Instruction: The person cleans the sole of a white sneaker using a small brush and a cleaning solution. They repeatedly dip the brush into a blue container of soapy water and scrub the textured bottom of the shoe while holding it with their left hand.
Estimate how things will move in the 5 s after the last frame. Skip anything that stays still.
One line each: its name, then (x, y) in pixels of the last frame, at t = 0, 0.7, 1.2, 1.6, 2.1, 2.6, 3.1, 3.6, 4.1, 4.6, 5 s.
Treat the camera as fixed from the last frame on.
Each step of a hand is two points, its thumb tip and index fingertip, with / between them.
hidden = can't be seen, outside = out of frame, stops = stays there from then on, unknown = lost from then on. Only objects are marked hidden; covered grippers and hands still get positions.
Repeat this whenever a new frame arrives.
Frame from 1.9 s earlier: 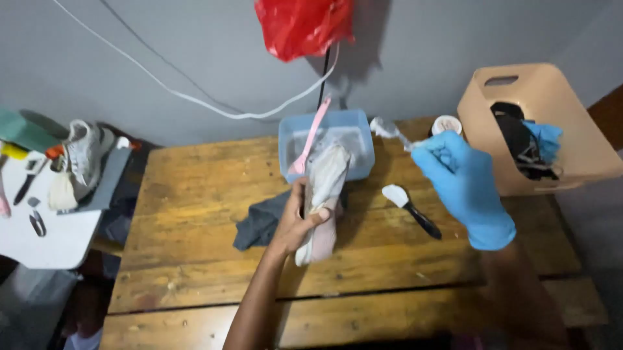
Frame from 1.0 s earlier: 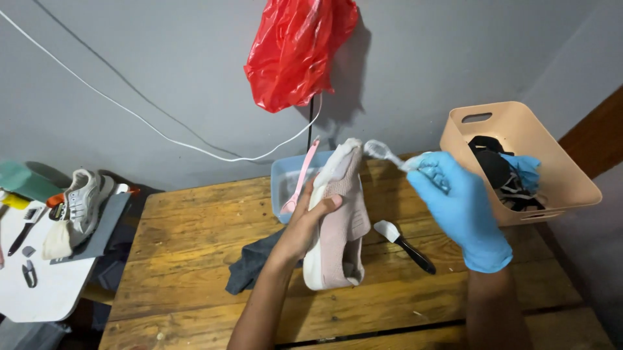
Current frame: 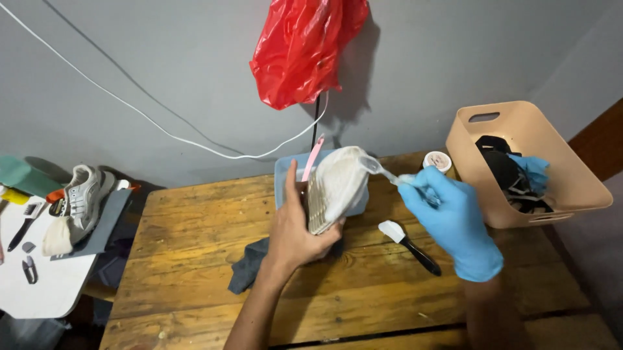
pale pink sneaker with ribbed white sole: (331, 192) (311, 197) (319, 197) (332, 211) (311, 228) (251, 239) (212, 269) (286, 260) (318, 273) (314, 280) (303, 256)
clear toothbrush: (394, 179) (389, 176) (390, 164) (357, 173) (356, 173) (367, 216) (365, 247) stops
dark grey cloth: (251, 262) (251, 262) (251, 262) (251, 262) (251, 262) (251, 262) (276, 261) (346, 273) (394, 273) (387, 264) (378, 294)
left hand: (339, 229)/(290, 163) (331, 222)/(299, 165) (339, 227)/(296, 171) (363, 235)/(300, 193) (323, 250)/(311, 214) (265, 242)/(251, 227) (246, 287)/(215, 258) (307, 291)/(266, 269) (319, 298)/(315, 278) (319, 296)/(319, 278) (314, 283)/(300, 255)
right hand: (403, 189)/(410, 192) (384, 199)/(392, 172) (387, 181)/(394, 167) (350, 186)/(358, 174) (372, 178)/(361, 178) (371, 225)/(372, 220) (300, 256)/(309, 244) (414, 247)/(386, 226) (445, 240)/(422, 224) (454, 228)/(423, 210) (443, 260)/(417, 237)

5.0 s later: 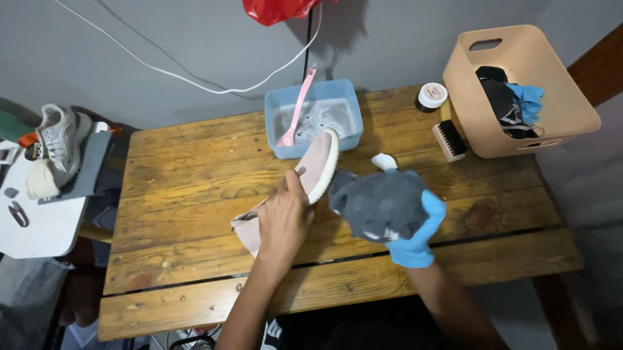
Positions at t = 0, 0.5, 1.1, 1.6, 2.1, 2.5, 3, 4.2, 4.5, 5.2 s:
pale pink sneaker with ribbed white sole: (300, 185) (309, 184) (325, 191) (319, 184) (239, 183) (247, 179) (263, 176) (326, 161) (327, 175) (324, 186)
clear toothbrush: (360, 176) (360, 176) (360, 176) (360, 176) (360, 176) (354, 175) hidden (367, 127) stops
dark grey cloth: (378, 203) (362, 190) (357, 163) (353, 161) (399, 120) (398, 128) stops
left hand: (311, 210)/(297, 183) (323, 213)/(311, 184) (350, 218)/(344, 188) (340, 215)/(328, 176) (271, 201)/(236, 167) (269, 186)/(248, 166) (274, 181)/(259, 161) (330, 158)/(313, 137) (328, 158)/(314, 135) (329, 178)/(319, 153)
right hand: (437, 179)/(412, 161) (365, 181)/(370, 170) (346, 169)/(348, 151) (345, 165)/(343, 145) (400, 116)/(411, 101) (362, 180)/(368, 177) (354, 142)/(359, 137) (378, 127)/(387, 129) (378, 135)/(388, 138) (384, 139)/(384, 134)

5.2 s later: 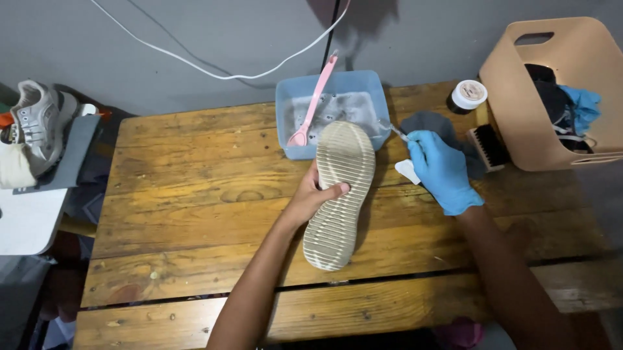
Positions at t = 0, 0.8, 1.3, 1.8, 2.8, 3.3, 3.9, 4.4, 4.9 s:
clear toothbrush: (401, 135) (384, 168) (385, 162) (388, 152) (367, 161) (353, 156) (382, 164) (374, 167) (352, 150)
right hand: (412, 144)/(411, 139) (392, 170)/(398, 169) (394, 169)/(401, 169) (397, 158)/(404, 160) (370, 159)/(382, 160) (362, 156)/(370, 153) (393, 168)/(401, 170) (379, 167)/(390, 167) (361, 150)/(372, 145)

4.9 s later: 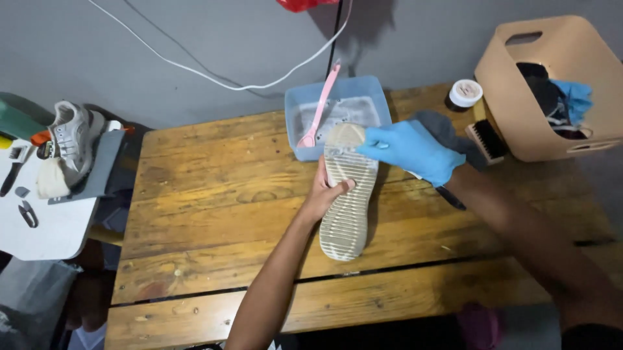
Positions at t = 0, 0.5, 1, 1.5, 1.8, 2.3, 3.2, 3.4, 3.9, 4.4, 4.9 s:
clear toothbrush: (357, 150) (373, 139) (390, 128) (386, 153) (368, 152) (365, 154) (382, 146) (371, 149) (363, 155) (378, 162) (368, 147)
right hand: (366, 150)/(376, 145) (364, 105)/(361, 97) (397, 127)/(406, 132) (398, 156)/(401, 155) (375, 149)/(382, 152) (373, 151)/(379, 151) (386, 147)/(393, 143) (376, 151)/(383, 146) (368, 155)/(381, 157) (385, 169)/(393, 164) (373, 145)/(386, 148)

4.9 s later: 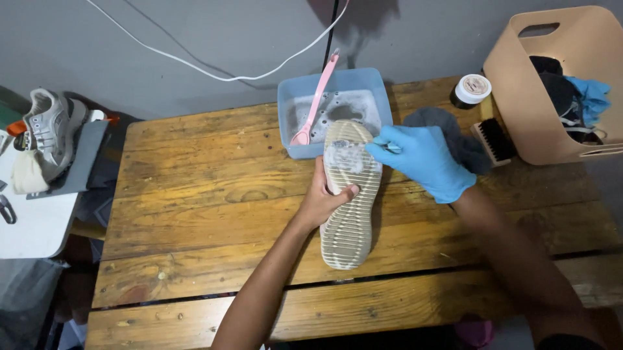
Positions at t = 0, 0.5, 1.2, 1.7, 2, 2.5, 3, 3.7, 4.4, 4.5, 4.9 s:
pale pink sneaker with ribbed white sole: (350, 194) (341, 195) (335, 188) (341, 190) (340, 190) (340, 190) (338, 189) (340, 187) (340, 189) (341, 189) (347, 190)
clear toothbrush: (366, 145) (375, 148) (378, 151) (370, 140) (377, 149) (382, 151) (385, 140) (380, 144) (369, 149) (369, 148) (366, 145)
left hand: (355, 187)/(339, 160) (347, 186)/(335, 154) (338, 178)/(319, 145) (344, 182)/(326, 150) (344, 180)/(325, 148) (343, 181)/(326, 149) (342, 181)/(324, 146) (341, 179)/(323, 146) (346, 182)/(330, 150) (347, 183)/(331, 151) (352, 184)/(335, 155)
right hand: (372, 143)/(385, 147) (380, 145)/(395, 146) (386, 153)/(395, 147) (377, 140)/(391, 144) (382, 151)/(392, 150) (391, 156)/(401, 149) (393, 148)/(400, 144) (388, 152)/(393, 145) (372, 153)/(381, 150) (373, 150)/(382, 147) (372, 149)/(382, 144)

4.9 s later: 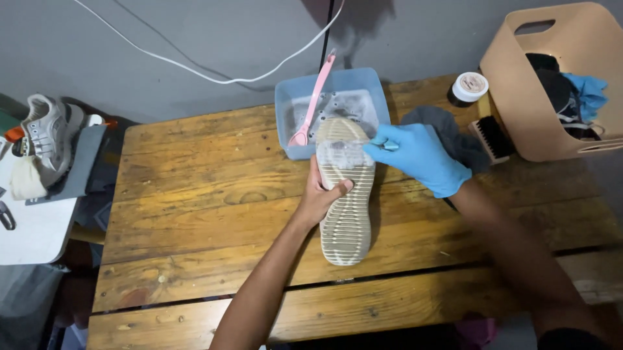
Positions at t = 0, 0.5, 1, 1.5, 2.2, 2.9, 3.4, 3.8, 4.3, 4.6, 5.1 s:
clear toothbrush: (364, 145) (357, 155) (367, 152) (363, 147) (363, 158) (377, 160) (382, 148) (383, 151) (377, 145) (382, 118) (339, 101)
left hand: (351, 185)/(333, 156) (358, 190)/(340, 155) (357, 189)/(341, 156) (356, 188)/(340, 157) (355, 188)/(339, 156) (352, 186)/(336, 152) (347, 184)/(329, 150) (346, 183)/(327, 147) stops
right hand: (370, 149)/(380, 144) (361, 159)/(368, 152) (372, 156)/(382, 150) (367, 149)/(381, 149) (366, 151)/(385, 152) (379, 163)/(397, 156) (384, 154)/(406, 151) (389, 154)/(408, 151) (379, 147)/(399, 147) (391, 124)/(392, 119) (347, 116)/(343, 111)

